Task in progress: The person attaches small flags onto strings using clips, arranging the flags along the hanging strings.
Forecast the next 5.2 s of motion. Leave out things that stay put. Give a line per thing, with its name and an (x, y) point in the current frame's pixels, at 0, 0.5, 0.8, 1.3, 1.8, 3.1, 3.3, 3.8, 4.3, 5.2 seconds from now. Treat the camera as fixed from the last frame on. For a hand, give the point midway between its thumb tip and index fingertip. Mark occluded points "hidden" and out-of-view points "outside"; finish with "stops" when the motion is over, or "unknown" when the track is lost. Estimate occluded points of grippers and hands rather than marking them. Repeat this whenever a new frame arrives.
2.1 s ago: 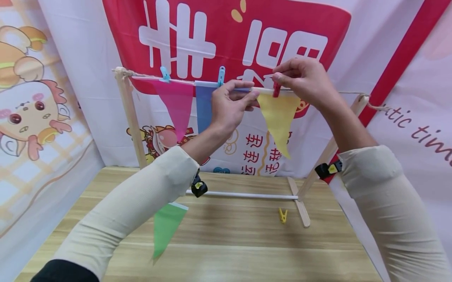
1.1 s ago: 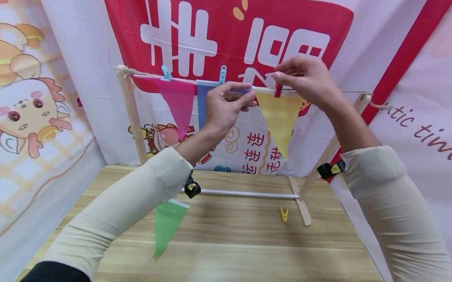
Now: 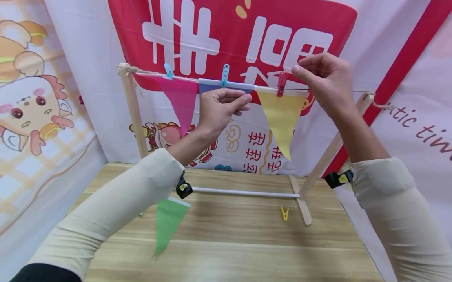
left hand: (244, 94) (239, 97) (239, 100) (240, 104) (236, 111) (230, 125) (229, 128) (226, 130) (224, 133) (220, 134)
right hand: (292, 65) (295, 71) (294, 76) (291, 84) (287, 97) (281, 126) (280, 130) (279, 137) (276, 141) (272, 147)

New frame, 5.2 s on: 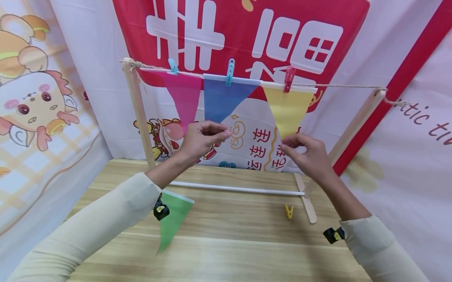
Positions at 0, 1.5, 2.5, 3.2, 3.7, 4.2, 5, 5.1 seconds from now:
left hand: (225, 131) (216, 139) (206, 153) (202, 158) (199, 162) (194, 168) (184, 174) (184, 175)
right hand: (278, 145) (274, 154) (275, 167) (276, 173) (277, 180) (279, 186) (283, 194) (284, 196)

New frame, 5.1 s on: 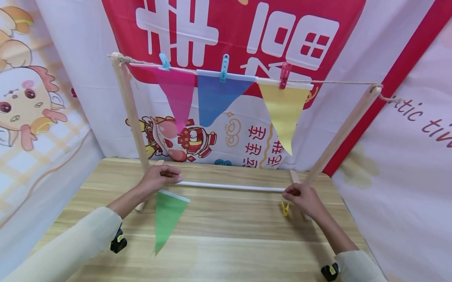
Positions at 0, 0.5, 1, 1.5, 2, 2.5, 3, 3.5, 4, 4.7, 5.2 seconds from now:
green triangular flag: (167, 214) (167, 214) (167, 214) (167, 215) (170, 216) (173, 215) (174, 215) (186, 207) (186, 205) (204, 195) (211, 193)
left hand: (178, 174) (177, 180) (173, 185) (168, 192) (166, 193) (165, 193) (165, 193) (166, 192) (172, 187) (187, 178) (192, 175)
right hand: (280, 194) (283, 198) (284, 199) (283, 200) (281, 203) (278, 205) (275, 205) (274, 206) (275, 204) (276, 203) (279, 200)

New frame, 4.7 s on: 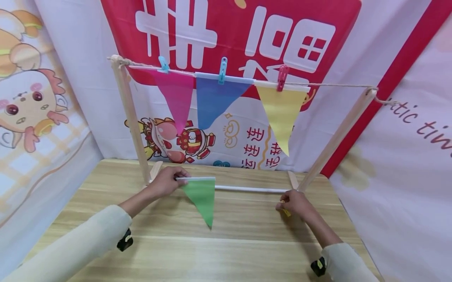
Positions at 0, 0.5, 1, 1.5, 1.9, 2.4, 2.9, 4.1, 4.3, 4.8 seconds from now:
green triangular flag: (203, 196) (210, 193) (216, 189) (221, 184) (226, 179) (231, 172) (235, 167) (259, 154) (263, 151) (269, 147)
yellow clip: (285, 210) (286, 208) (287, 203) (290, 191) (291, 184) (294, 175) (295, 170) (306, 145) (310, 139) (313, 128)
left hand: (186, 179) (191, 176) (195, 171) (201, 166) (204, 160) (208, 153) (211, 148) (231, 131) (235, 129) (242, 124)
right hand: (274, 204) (277, 201) (278, 196) (280, 186) (281, 179) (283, 171) (283, 165) (299, 138) (301, 131) (304, 120)

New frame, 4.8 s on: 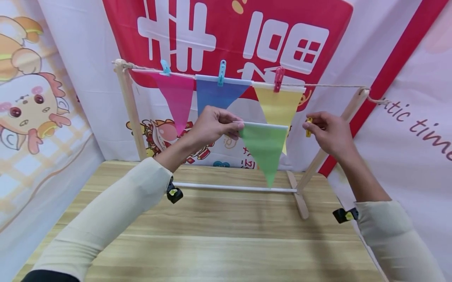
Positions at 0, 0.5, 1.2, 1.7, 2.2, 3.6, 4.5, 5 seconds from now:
green triangular flag: (267, 146) (275, 142) (282, 139) (291, 136) (301, 136) (332, 116) (334, 113) (335, 113)
yellow clip: (309, 128) (315, 117) (321, 105) (326, 100) (330, 93) (342, 75) stops
left hand: (241, 124) (250, 120) (258, 115) (267, 112) (276, 113) (306, 93) (308, 89) (309, 89)
right hand: (301, 120) (307, 108) (314, 95) (320, 89) (326, 81) (340, 58) (344, 60) (343, 57)

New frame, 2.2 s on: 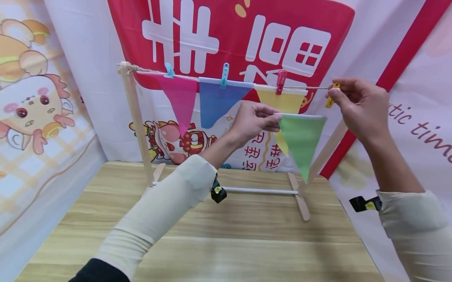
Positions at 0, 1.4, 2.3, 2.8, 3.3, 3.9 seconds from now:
green triangular flag: (303, 138) (334, 118) stops
yellow clip: (332, 96) (344, 78) (345, 80) (343, 80) (340, 86) (338, 88)
left hand: (278, 115) (308, 95) stops
right hand: (327, 84) (342, 61) (346, 63) (344, 60) (338, 67) (335, 74)

